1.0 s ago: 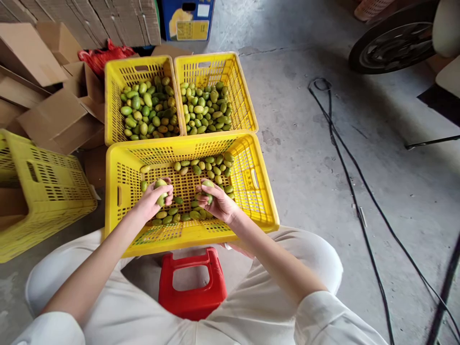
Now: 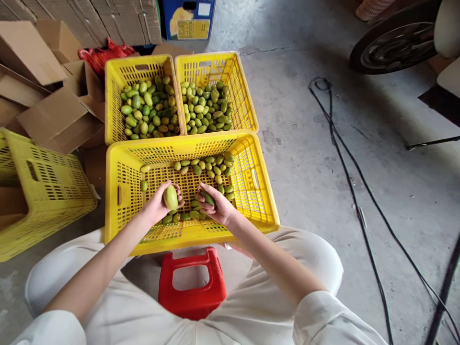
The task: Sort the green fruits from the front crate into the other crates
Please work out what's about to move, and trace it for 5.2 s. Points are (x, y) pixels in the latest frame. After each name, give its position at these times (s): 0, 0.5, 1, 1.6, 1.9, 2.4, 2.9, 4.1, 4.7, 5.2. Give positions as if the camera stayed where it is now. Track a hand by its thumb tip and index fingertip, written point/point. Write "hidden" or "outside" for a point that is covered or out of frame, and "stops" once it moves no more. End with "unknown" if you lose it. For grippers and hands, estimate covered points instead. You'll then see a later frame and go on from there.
elongated yellow-green mango: (170, 197) (167, 194) (175, 189) (173, 194) (170, 195) (175, 191) (167, 197) (174, 194) (170, 190) (170, 194)
dark green mango: (208, 198) (206, 193) (201, 190) (209, 191) (204, 189) (205, 188) (211, 196) (204, 189) (210, 187) (210, 190)
left hand: (173, 181)/(176, 187) (180, 192)/(175, 189) (171, 184)/(175, 179) (171, 184)/(176, 183) (177, 188)/(174, 185) (173, 186)/(176, 181) (177, 185)/(175, 190) (177, 186)/(177, 185) (166, 185)/(174, 182) (179, 192)/(175, 187)
right hand: (200, 183)/(203, 191) (200, 191)/(199, 184) (207, 186)/(199, 174) (209, 179)/(202, 180) (204, 184)/(202, 178) (209, 181)/(203, 178) (204, 180)/(203, 187) (204, 182)/(205, 178) (209, 177)/(203, 176) (201, 187)/(204, 183)

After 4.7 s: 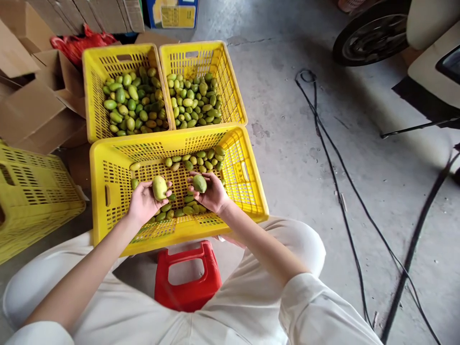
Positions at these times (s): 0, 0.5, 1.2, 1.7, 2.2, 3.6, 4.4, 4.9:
elongated yellow-green mango: (160, 188) (161, 192) (160, 198) (159, 185) (166, 182) (171, 207) (125, 90) (138, 106)
dark green mango: (200, 183) (200, 186) (199, 193) (196, 181) (198, 178) (198, 180) (201, 212) hidden
left hand: (155, 183)/(163, 179) (168, 190)/(164, 184) (167, 184)/(167, 188) (155, 180)/(160, 176) (160, 179)/(162, 176) (175, 202)/(172, 204) (83, 69)/(99, 81) (166, 169)/(164, 164)
right hand: (198, 172)/(193, 172) (191, 183)/(194, 179) (191, 180)/(194, 184) (196, 179)/(193, 169) (200, 167)/(196, 166) (200, 167)/(196, 171) (199, 215)/(201, 204) unknown

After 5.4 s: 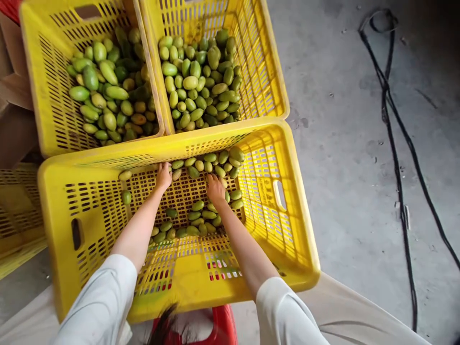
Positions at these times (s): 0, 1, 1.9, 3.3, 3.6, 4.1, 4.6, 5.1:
plump pale yellow-green mango: (165, 168) (96, 288) outside outside outside outside outside outside
olive-green mango: hidden (185, 269) outside outside (216, 340) outside outside outside
left hand: (171, 174)/(173, 168) (109, 306)/(116, 271) outside outside outside/(128, 342) outside outside outside
right hand: (210, 186)/(206, 175) (188, 273)/(168, 239) outside/(229, 305) outside/(204, 331) (206, 309)/(193, 314) outside/(204, 330) outside/(193, 320) outside/(189, 336)

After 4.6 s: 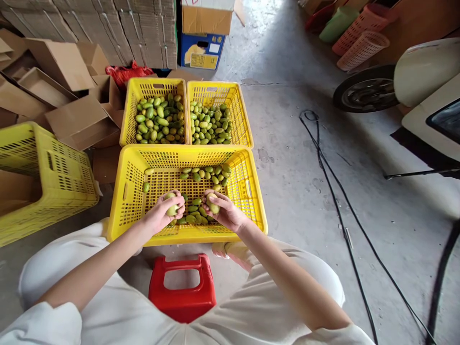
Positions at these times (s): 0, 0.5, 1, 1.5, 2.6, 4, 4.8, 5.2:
plump pale yellow-green mango: (171, 203) (181, 200) (170, 204) (172, 206) (173, 191) (175, 198) (180, 202) (172, 199)
olive-green mango: (213, 202) (215, 199) (223, 205) (223, 203) (216, 191) (220, 190) (227, 191) (226, 189)
left hand: (184, 197)/(179, 199) (184, 194)/(186, 193) (173, 183)/(180, 197) (185, 204)/(180, 205) (170, 183)/(176, 183) (177, 186)/(181, 191) (187, 201)/(186, 196) (175, 188)/(179, 191)
right hand: (210, 198)/(208, 193) (217, 189)/(209, 189) (219, 185)/(217, 196) (215, 187)/(216, 196) (219, 185)/(218, 182) (222, 185)/(222, 181) (223, 184)/(224, 181) (227, 178)/(222, 180)

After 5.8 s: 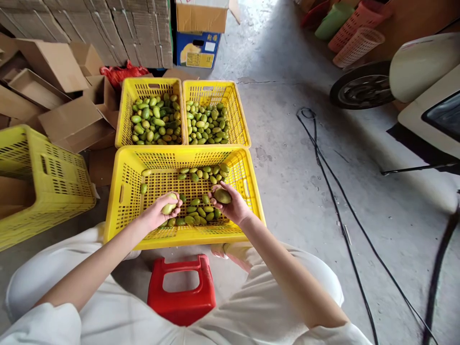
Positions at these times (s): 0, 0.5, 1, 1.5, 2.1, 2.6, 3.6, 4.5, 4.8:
plump pale yellow-green mango: (169, 204) (171, 198) (169, 198) (156, 189) (134, 175) (157, 191) (148, 175) (147, 187) (154, 196)
olive-green mango: (222, 196) (222, 190) (223, 196) (220, 193) (227, 189) (227, 197) (229, 186) (230, 193) (234, 193)
left hand: (179, 202)/(177, 199) (173, 196)/(176, 190) (170, 190)/(177, 189) (158, 181)/(165, 177) (136, 169)/(139, 163) (160, 181)/(162, 180) (144, 169)/(148, 164) (157, 175)/(153, 178) (165, 179)/(162, 191)
right hand: (218, 182)/(216, 188) (217, 189)/(214, 182) (218, 182)/(217, 186) (212, 190)/(217, 187) (221, 181)/(222, 181) (221, 180)/(217, 190) (229, 176)/(224, 173) (223, 183)/(228, 183) (228, 175)/(231, 186)

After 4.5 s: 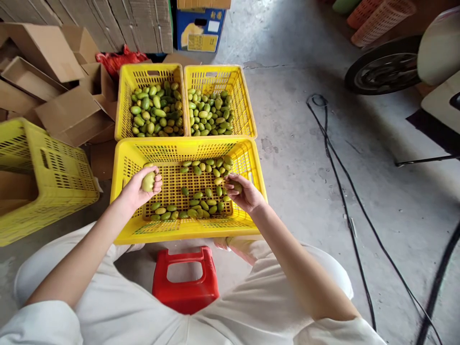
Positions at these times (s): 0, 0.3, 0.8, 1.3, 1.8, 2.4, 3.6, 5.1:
plump pale yellow-green mango: (148, 181) (155, 190) (153, 188) (167, 190) (158, 192) (162, 193) (175, 194) (166, 185)
olive-green mango: (235, 187) (239, 186) (231, 183) (229, 181) (235, 190) (229, 191) (229, 179) (228, 180)
left hand: (158, 169)/(154, 172) (166, 173)/(163, 185) (164, 175)/(162, 179) (167, 177)/(175, 182) (165, 177)/(165, 183) (173, 183)/(171, 183) (177, 185)/(178, 184) (167, 177)/(169, 176)
right hand: (228, 176)/(232, 177) (233, 168)/(236, 179) (231, 173)/(228, 174) (231, 171)/(230, 173) (227, 174)/(230, 185) (222, 181)/(227, 183) (227, 174)/(232, 170) (228, 169)/(230, 170)

